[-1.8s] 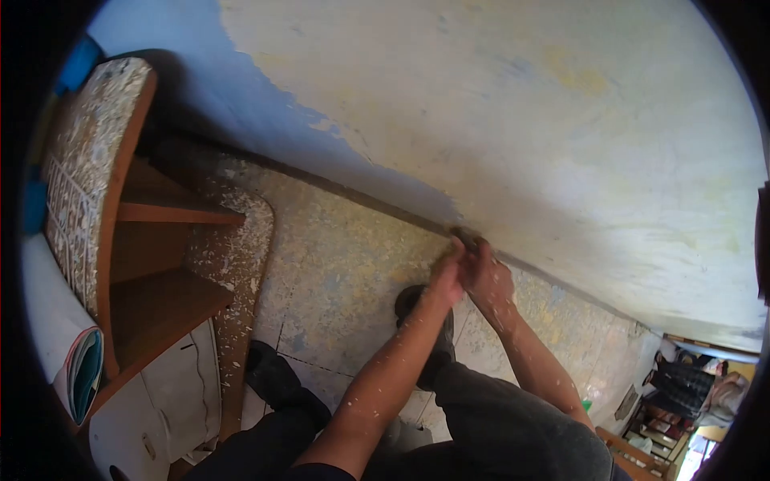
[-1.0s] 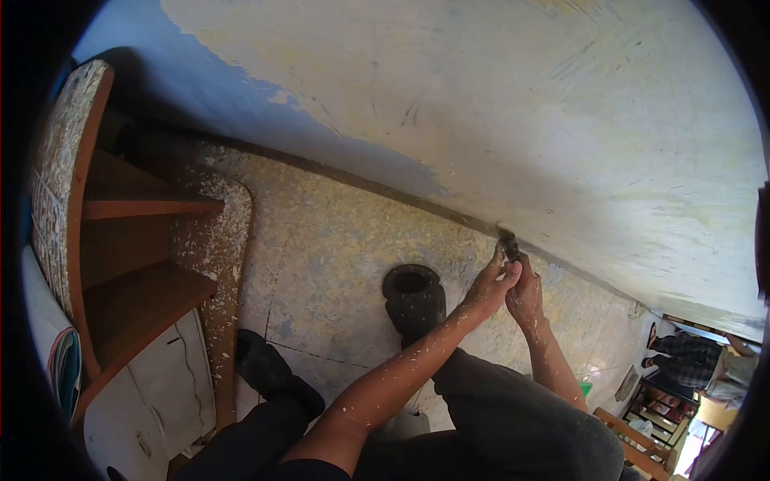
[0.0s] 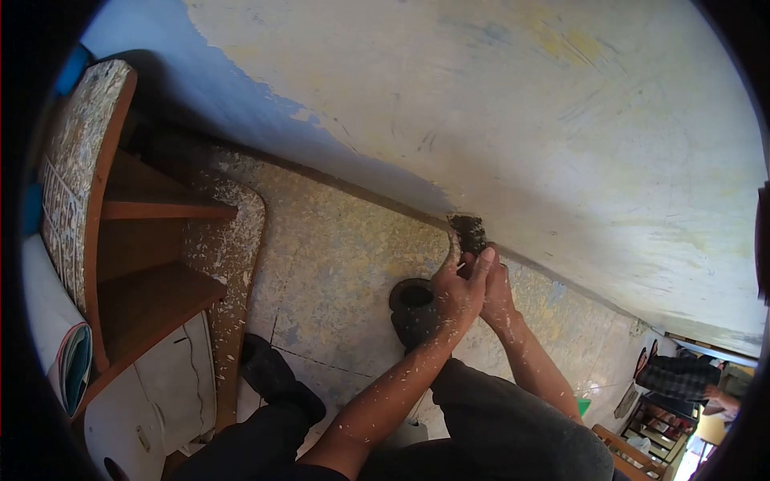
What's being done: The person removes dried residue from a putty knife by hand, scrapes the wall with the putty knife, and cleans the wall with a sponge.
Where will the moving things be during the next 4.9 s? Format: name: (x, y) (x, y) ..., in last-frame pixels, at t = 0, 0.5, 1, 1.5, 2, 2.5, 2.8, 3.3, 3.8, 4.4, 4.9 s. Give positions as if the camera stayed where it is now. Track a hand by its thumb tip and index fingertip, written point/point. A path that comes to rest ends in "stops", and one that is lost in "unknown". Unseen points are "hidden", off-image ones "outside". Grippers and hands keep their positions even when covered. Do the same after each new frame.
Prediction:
metal putty knife: (474, 244) (472, 241) (460, 234) (467, 236) (477, 242) (449, 231) (470, 243) (445, 232) (444, 232) (435, 233) (418, 224)
left hand: (492, 252)/(470, 243) (492, 243)/(472, 248) (480, 238)/(464, 242) (485, 239)/(467, 243) (488, 245)/(468, 243) (472, 231)/(462, 233) (482, 244)/(470, 247) (460, 235)/(458, 240) (459, 237)/(452, 246) (448, 237)/(444, 237) (435, 226)/(434, 232)
right hand: (466, 265)/(478, 251) (464, 266)/(481, 246) (453, 260)/(472, 241) (459, 258)/(475, 242) (462, 265)/(482, 243) (457, 248)/(470, 232) (464, 256)/(477, 240) (448, 252)/(462, 239) (444, 252)/(458, 241) (441, 247)/(452, 247) (432, 245)/(444, 236)

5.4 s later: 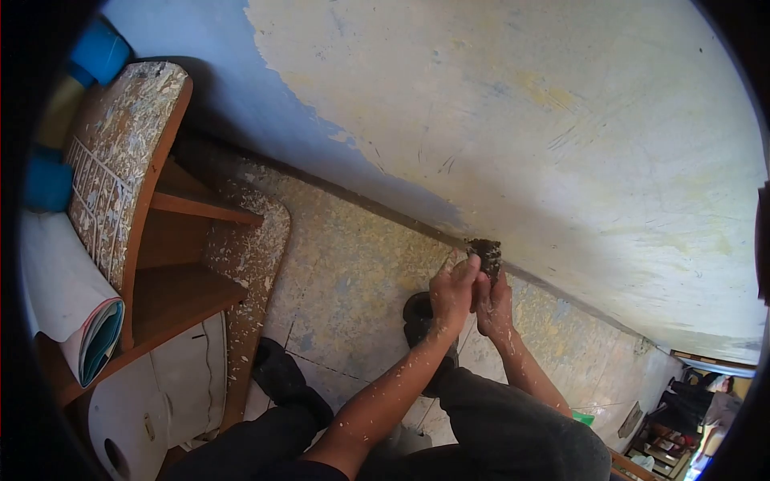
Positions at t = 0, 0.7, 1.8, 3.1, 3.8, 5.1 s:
metal putty knife: (488, 265) (478, 249) (484, 259) (491, 255) (466, 235) (585, 343)
left hand: (476, 257)/(473, 260) (464, 239)/(469, 250) (464, 241)/(476, 248) (477, 240)/(485, 249) (449, 225)/(462, 231) (441, 265)/(435, 237)
right hand: (478, 274)/(483, 267) (471, 261)/(485, 255) (468, 271)/(484, 258) (487, 263)/(499, 257) (464, 252)/(477, 244) (581, 359)/(581, 331)

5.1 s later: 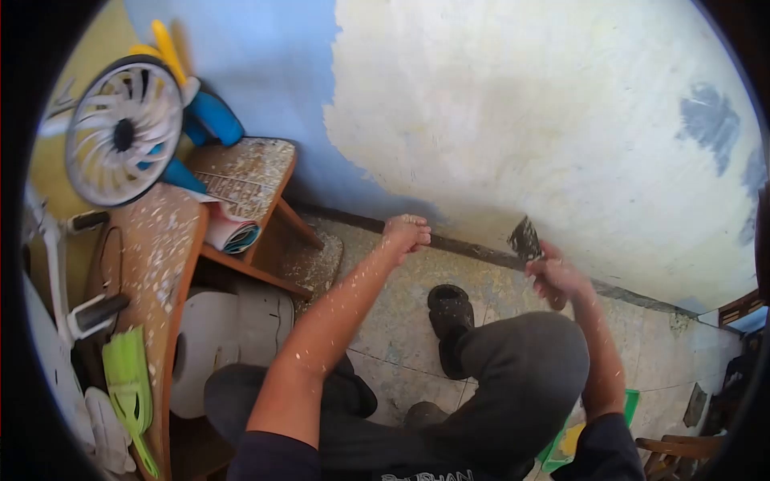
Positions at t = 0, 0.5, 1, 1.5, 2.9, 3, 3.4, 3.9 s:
metal putty knife: (533, 255) (449, 237) (426, 240) (439, 220) (434, 250) (433, 249) (438, 248) (449, 241)
left hand: (423, 226)/(420, 217) (401, 165)/(406, 158) (423, 244)/(413, 235) (442, 222)/(435, 221) (427, 239)/(432, 247) (427, 237)/(432, 245) (435, 237)/(440, 243) (435, 234)/(442, 237)
right hand: (530, 263)/(530, 252) (448, 244)/(465, 251) (430, 238)/(417, 241) (445, 224)/(431, 217) (437, 238)/(437, 244) (436, 237)/(437, 239) (444, 237)/(447, 243) (443, 231)/(450, 234)

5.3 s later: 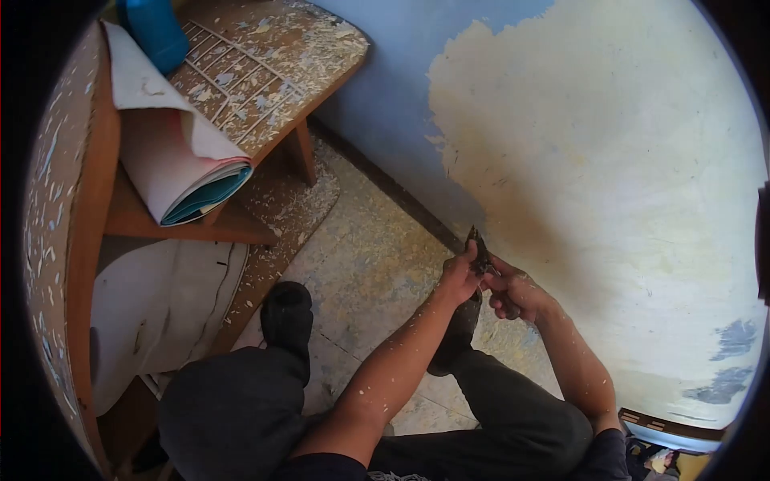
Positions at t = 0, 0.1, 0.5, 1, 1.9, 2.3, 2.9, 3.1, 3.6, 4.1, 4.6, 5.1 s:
metal putty knife: (482, 261) (486, 257) (480, 247) (479, 251) (479, 251) (475, 255) (480, 251) (478, 253) (477, 261) (474, 262) (468, 259) (464, 253)
left hand: (469, 243)/(484, 249) (476, 243)/(485, 248) (488, 249)/(494, 254) (486, 253)/(488, 250) (480, 247)/(486, 253) (476, 247)/(480, 251) (477, 244)/(482, 252) (475, 246)/(481, 254) (476, 246)/(481, 255) (473, 254)/(478, 257) (466, 247)/(471, 252) (463, 241)/(470, 246)
right hand: (488, 276)/(481, 258) (494, 274)/(488, 256) (501, 276)/(491, 255) (496, 277)/(487, 261) (488, 274)/(478, 258) (483, 271)/(475, 257) (484, 269)/(476, 259) (481, 272)/(473, 261) (480, 273)/(474, 270) (481, 273)/(475, 275) (472, 265)/(468, 266) (467, 259)/(461, 259)

